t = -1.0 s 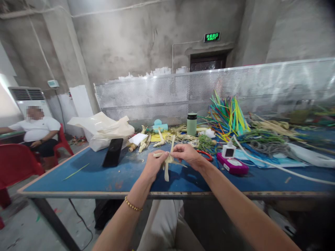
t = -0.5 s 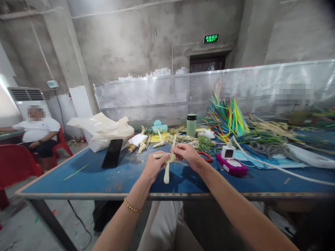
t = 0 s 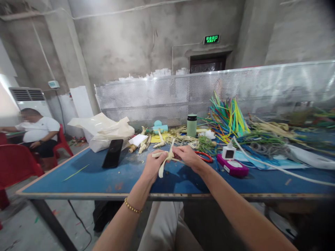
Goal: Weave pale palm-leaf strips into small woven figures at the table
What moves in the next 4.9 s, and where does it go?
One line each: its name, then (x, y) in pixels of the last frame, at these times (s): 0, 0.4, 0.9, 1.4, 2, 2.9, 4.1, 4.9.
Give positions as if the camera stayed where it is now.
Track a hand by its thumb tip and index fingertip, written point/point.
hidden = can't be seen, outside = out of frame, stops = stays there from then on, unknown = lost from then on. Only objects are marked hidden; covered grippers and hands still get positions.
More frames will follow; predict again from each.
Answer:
pale woven palm-leaf figure with loose strip ends: (169, 156) (167, 155) (166, 155) (164, 154) (166, 155) (165, 153) (162, 152) (166, 155)
right hand: (170, 148)/(173, 159) (170, 158)/(173, 162) (172, 157)/(175, 158) (173, 149)/(174, 155) (167, 163)/(170, 168) (168, 153)/(173, 162) (166, 139)/(169, 148) (166, 144)/(167, 151)

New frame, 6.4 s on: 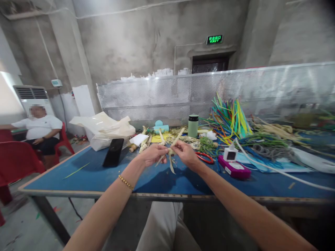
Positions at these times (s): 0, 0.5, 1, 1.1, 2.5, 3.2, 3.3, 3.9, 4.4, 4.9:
left hand: (172, 151)/(172, 155) (170, 156)/(165, 160) (169, 158)/(166, 160) (169, 158)/(166, 161) (167, 154)/(164, 155) (171, 154)/(171, 158) (171, 153)/(170, 159) (172, 155)/(170, 160) (170, 155)/(166, 157) (168, 158)/(167, 157)
right hand: (171, 147)/(172, 150) (171, 155)/(171, 157) (171, 152)/(172, 156) (170, 151)/(172, 157) (173, 159)/(175, 163) (170, 151)/(174, 154) stops

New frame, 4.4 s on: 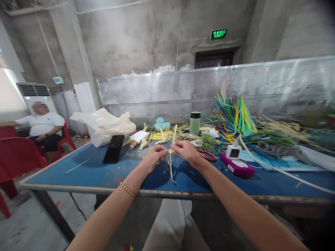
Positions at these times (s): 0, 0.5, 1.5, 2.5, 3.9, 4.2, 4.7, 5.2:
right hand: (170, 146)/(174, 152) (169, 147)/(173, 152) (169, 146)/(173, 151) (174, 151)/(174, 152) (169, 147)/(172, 154) (170, 148)/(172, 152) (172, 145)/(173, 149) (171, 154)/(172, 158)

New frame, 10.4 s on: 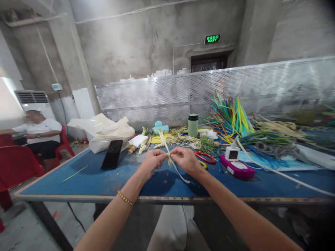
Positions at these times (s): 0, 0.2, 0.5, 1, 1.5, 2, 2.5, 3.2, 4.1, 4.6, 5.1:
left hand: (170, 155)/(165, 158) (169, 154)/(164, 157) (170, 153)/(163, 157) (169, 152)/(165, 157) (170, 153)/(167, 158) (170, 153)/(166, 157) (169, 154)/(164, 157) (171, 155)/(171, 156) (173, 159)/(172, 161) (170, 155)/(170, 157) (169, 152)/(167, 155)
right hand: (171, 155)/(170, 156) (171, 155)/(169, 156) (170, 154)/(169, 154) (170, 152)/(169, 153) (172, 152)/(168, 148) (170, 155)/(168, 154) (171, 155)/(170, 153) (172, 154)/(171, 154) (171, 153)/(176, 158) (174, 148)/(176, 152) (170, 155)/(170, 155)

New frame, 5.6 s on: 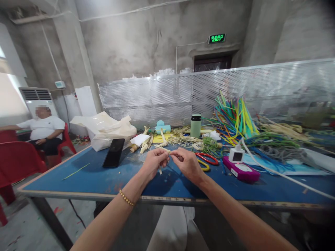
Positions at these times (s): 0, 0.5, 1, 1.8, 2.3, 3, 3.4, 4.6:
pale woven palm-leaf figure with loose strip ends: (170, 153) (169, 152) (169, 153) (170, 155) (174, 158) (173, 161) (170, 158) (171, 158)
left hand: (171, 153)/(169, 157) (169, 152)/(167, 155) (171, 153)/(169, 154) (170, 155)/(169, 154) (173, 159)/(172, 159) (174, 161)/(169, 165) (171, 154)/(167, 160) (172, 154)/(168, 157)

